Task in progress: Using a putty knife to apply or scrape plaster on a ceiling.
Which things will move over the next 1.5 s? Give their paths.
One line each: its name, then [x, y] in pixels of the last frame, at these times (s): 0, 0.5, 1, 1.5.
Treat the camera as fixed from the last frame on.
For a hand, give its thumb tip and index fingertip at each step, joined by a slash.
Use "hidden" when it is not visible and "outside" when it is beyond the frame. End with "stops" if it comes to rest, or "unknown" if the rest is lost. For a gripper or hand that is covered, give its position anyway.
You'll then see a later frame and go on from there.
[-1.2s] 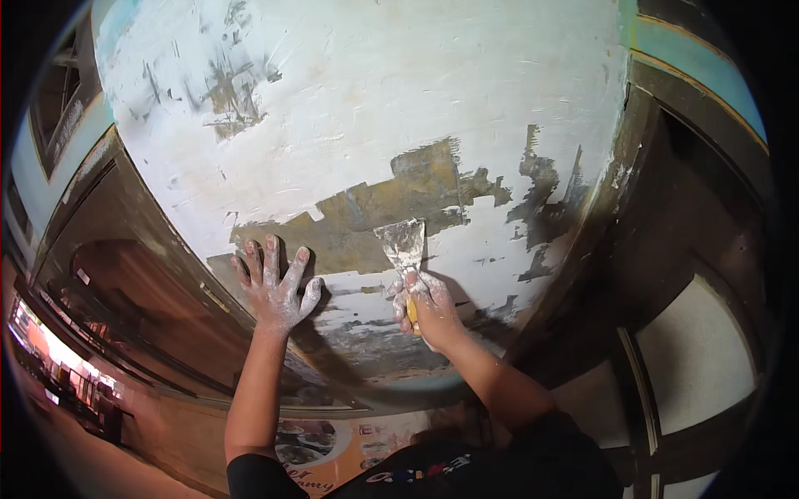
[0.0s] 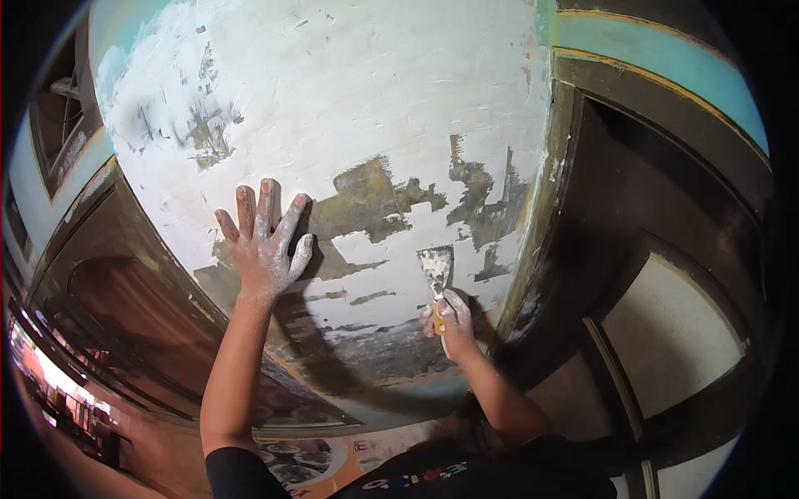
putty knife with yellow handle: [437, 282] [435, 282] [432, 246] [432, 237]
right hand: [439, 304]/[429, 299] [434, 298]/[430, 307] [437, 273]/[429, 281] [435, 264]/[427, 268]

